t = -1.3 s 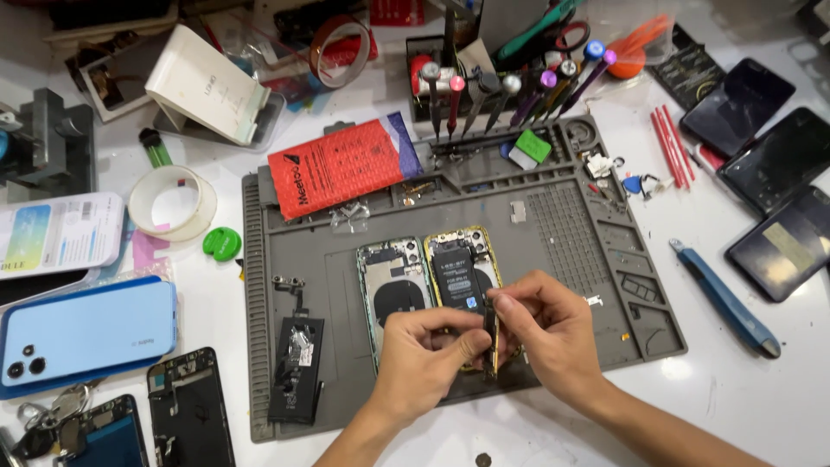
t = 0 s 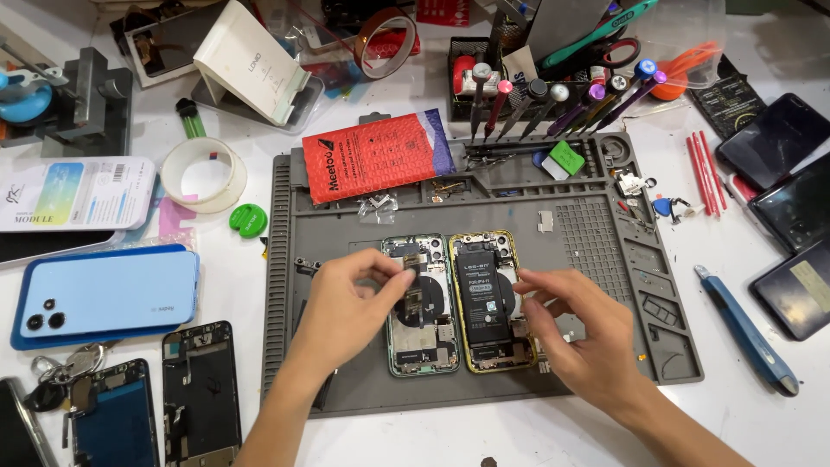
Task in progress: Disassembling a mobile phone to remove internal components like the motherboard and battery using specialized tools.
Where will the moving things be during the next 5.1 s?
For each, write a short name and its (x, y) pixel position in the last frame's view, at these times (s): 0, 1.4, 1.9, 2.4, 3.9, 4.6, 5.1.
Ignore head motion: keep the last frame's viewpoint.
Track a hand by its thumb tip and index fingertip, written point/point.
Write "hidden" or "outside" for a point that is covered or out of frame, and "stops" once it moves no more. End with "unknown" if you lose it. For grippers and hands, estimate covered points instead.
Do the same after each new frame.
small phone motherboard: (412, 285) hidden (419, 299) stops
left hand: (410, 274)/(406, 285) (442, 281)/(434, 288) (399, 258)/(395, 260) (409, 292)/(419, 278) (379, 286)/(410, 263) (398, 273)/(383, 249) (397, 271)/(389, 248)
right hand: (531, 301)/(523, 274) (537, 295)/(525, 284) (535, 294)/(524, 284) (525, 335)/(513, 294) (535, 308)/(516, 295) (516, 295)/(521, 269) (505, 290)/(520, 315)

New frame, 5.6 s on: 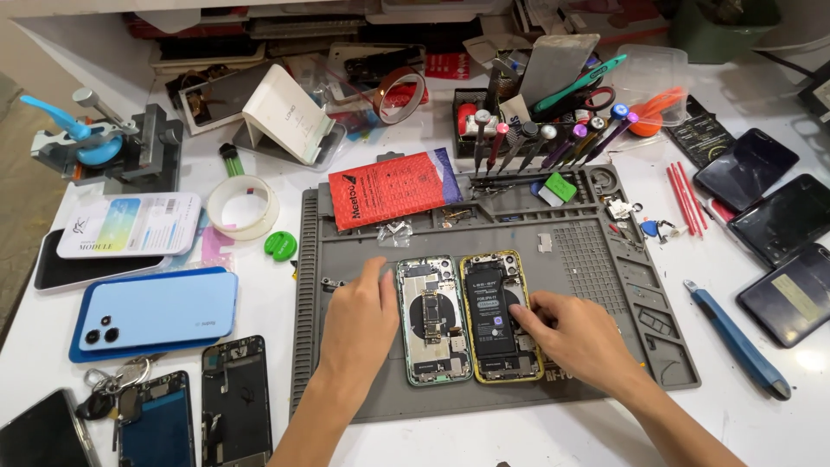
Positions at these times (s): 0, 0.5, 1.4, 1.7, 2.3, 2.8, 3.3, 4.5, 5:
small phone motherboard: (431, 318) (431, 318) (431, 318) (431, 318) (431, 318) (431, 318) (431, 318) (431, 318) (459, 298)
open yellow phone with battery: (501, 317) (507, 311) (494, 302) (395, 249) (290, 242) (288, 246) (238, 195) stops
open green phone housing: (433, 320) (433, 320) (433, 320) (433, 320) (433, 320) (433, 320) (433, 320) (467, 321) (467, 324)
left hand: (388, 277)/(387, 265) (449, 297)/(449, 322) (498, 362)/(467, 279) (408, 300)/(363, 225) (324, 265)/(259, 232) (316, 269)/(252, 245) (272, 218)/(206, 186) (465, 345)/(446, 288) (465, 348)/(455, 297)
right hand: (516, 308)/(543, 333) (532, 298)/(547, 330) (513, 340)/(496, 333) (509, 340)/(490, 332) (505, 354)/(488, 339) (498, 363)/(481, 348) (493, 363)/(480, 347) (513, 338)/(513, 343) (512, 344)/(508, 354)

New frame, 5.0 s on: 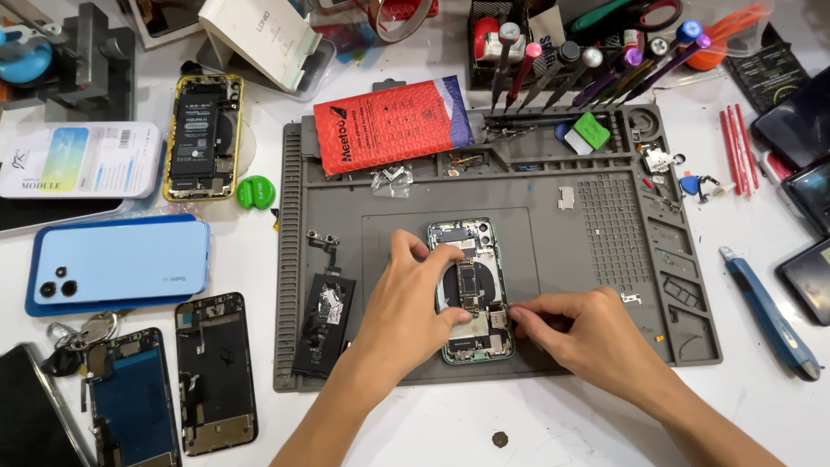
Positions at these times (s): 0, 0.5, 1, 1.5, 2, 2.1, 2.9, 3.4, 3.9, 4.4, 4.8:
small phone motherboard: (467, 285) (471, 284) (482, 283) (504, 267) (525, 256) (523, 256) (520, 247) (487, 252) (503, 260) (514, 263) (510, 261)
left hand: (466, 316)/(458, 259) (466, 303)/(448, 272) (484, 294)/(475, 281) (467, 266)/(471, 258) (488, 253)/(478, 241) (488, 254)/(477, 242) (484, 245)/(480, 239) (473, 251)/(478, 238) (457, 253)/(475, 249) (459, 245)/(475, 250) (454, 232)/(467, 249)
right hand: (518, 314)/(513, 323) (517, 308)/(512, 292) (506, 318)/(489, 316) (528, 294)/(521, 297) (516, 308)/(517, 306) (515, 306)/(516, 306) (521, 288)/(514, 287) (513, 292)/(505, 300) (516, 299)/(511, 305) (521, 293)/(514, 299) (521, 281)/(517, 286)

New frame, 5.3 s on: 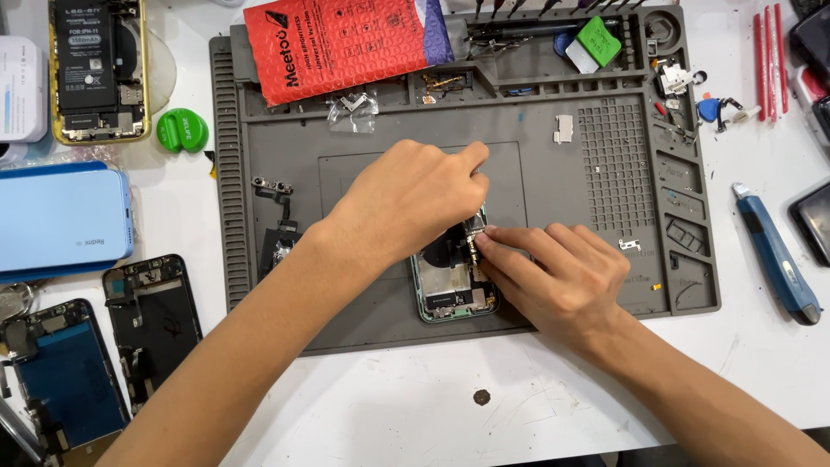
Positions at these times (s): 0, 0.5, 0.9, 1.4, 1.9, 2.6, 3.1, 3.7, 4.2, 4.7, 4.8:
small phone motherboard: (475, 241) (469, 236) (476, 227) (471, 232) (471, 230) (474, 219) (472, 220) (471, 221) (487, 221) (483, 206) (481, 208)
left hand: (431, 172)/(444, 195) (433, 175)/(448, 194) (445, 177)/(443, 192) (432, 181)/(430, 199) (433, 185)/(429, 203) (467, 294)/(465, 245) (464, 292)/(475, 266) (453, 260)/(464, 250) (475, 254)/(471, 257) (481, 275)/(458, 248) (479, 271)/(454, 251)
right hand: (491, 237)/(484, 244) (498, 251)/(485, 248) (507, 246)/(496, 244) (520, 254)/(486, 242) (509, 247)/(482, 240) (521, 231)/(485, 225) (502, 239)/(481, 223) (487, 252)/(481, 227) (489, 243)/(494, 165) (488, 207)/(483, 172) (483, 209)/(478, 177)

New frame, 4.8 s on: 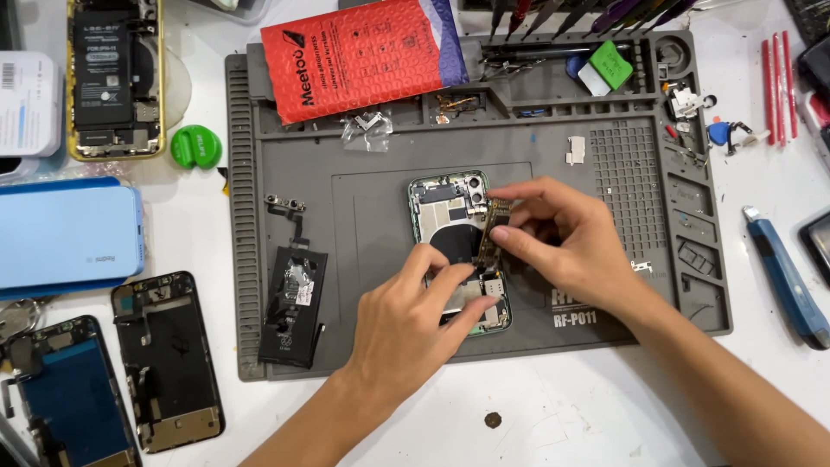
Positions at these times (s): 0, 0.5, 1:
small phone motherboard: (493, 231) (493, 236) (514, 215)
right hand: (495, 232)/(490, 200) (494, 234)/(485, 202) (517, 206)/(515, 177)

